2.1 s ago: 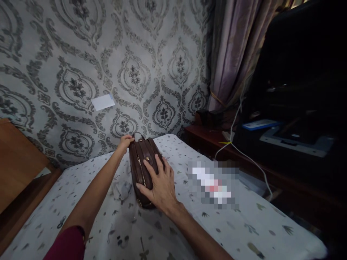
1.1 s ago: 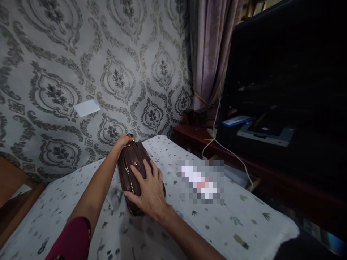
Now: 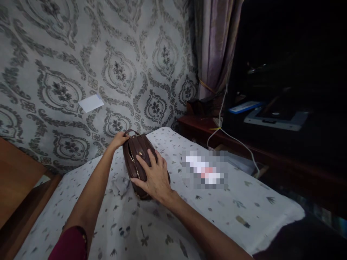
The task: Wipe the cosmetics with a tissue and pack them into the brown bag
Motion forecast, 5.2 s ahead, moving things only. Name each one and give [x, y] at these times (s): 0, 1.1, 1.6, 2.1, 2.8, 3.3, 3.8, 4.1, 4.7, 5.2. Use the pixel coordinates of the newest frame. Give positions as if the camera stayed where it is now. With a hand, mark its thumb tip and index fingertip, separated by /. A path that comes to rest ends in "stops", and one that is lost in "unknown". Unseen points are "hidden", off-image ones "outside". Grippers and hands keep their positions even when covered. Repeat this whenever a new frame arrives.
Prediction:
left hand: [130, 136]/[128, 137] [137, 133]/[134, 134] unknown

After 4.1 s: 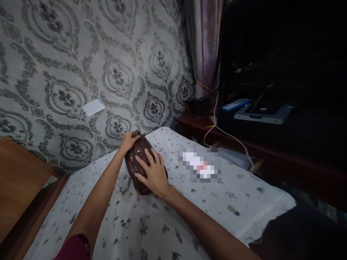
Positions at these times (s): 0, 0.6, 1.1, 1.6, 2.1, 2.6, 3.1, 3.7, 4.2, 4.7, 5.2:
left hand: [140, 136]/[137, 140] [141, 135]/[137, 139] [128, 141]/[127, 143] [129, 141]/[125, 141] [128, 145]/[124, 145] [143, 137]/[142, 136] [140, 133]/[139, 138] [138, 138]/[136, 138] [129, 142]/[128, 145] [131, 142]/[130, 145] [142, 140]/[139, 143]
right hand: [136, 173]/[136, 157] [135, 173]/[136, 157] [136, 174]/[138, 156] [136, 174]/[138, 157] [136, 174]/[137, 157] [137, 175]/[138, 159] [138, 175]/[137, 159] [137, 176]/[138, 159] [140, 173]/[138, 159] [139, 174]/[139, 158] [141, 173]/[144, 162]

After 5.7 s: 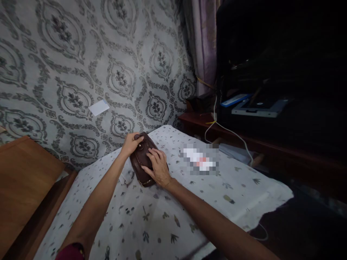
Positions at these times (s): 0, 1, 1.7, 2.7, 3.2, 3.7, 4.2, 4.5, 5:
left hand: [144, 138]/[141, 141] [131, 143]/[130, 146] [134, 145]/[132, 148] [147, 139]/[143, 143] [148, 141]/[144, 145] [144, 144]/[142, 145] [135, 147]/[134, 150] [135, 147]/[133, 150] [138, 153]/[134, 159]
right hand: [142, 165]/[145, 154] [145, 167]/[144, 153] [146, 166]/[147, 151] [149, 164]/[149, 155] [149, 164]/[147, 153] [149, 164]/[147, 152] [146, 166]/[147, 152] stops

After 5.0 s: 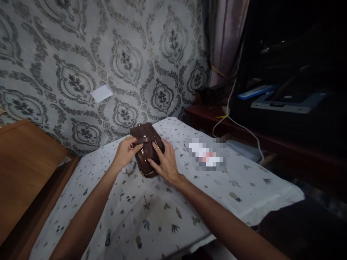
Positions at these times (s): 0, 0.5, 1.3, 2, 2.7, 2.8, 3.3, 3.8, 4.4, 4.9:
left hand: [142, 144]/[138, 150] [154, 134]/[153, 136] [156, 140]/[153, 145] [142, 143]/[138, 148] [141, 147]/[141, 148] [140, 146]/[141, 148] [140, 143]/[139, 146] [141, 147]/[142, 150] [154, 144]/[156, 139] [155, 142]/[155, 142]
right hand: [150, 158]/[152, 143] [153, 157]/[153, 146] [152, 158]/[152, 146] [150, 159]/[148, 149] [150, 160]/[146, 149] [150, 160]/[147, 149] [150, 159]/[147, 149] [150, 159]/[147, 149] [153, 155]/[164, 141] [155, 154]/[164, 140]

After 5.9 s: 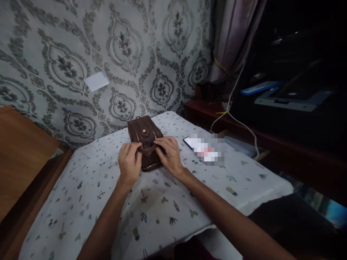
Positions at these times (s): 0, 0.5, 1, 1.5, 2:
left hand: [139, 149]/[144, 146] [140, 154]/[147, 150] [140, 155]/[146, 152] stops
right hand: [157, 147]/[151, 143] [159, 150]/[153, 147] [147, 151]/[159, 131] [148, 152]/[158, 131] [149, 153]/[158, 131]

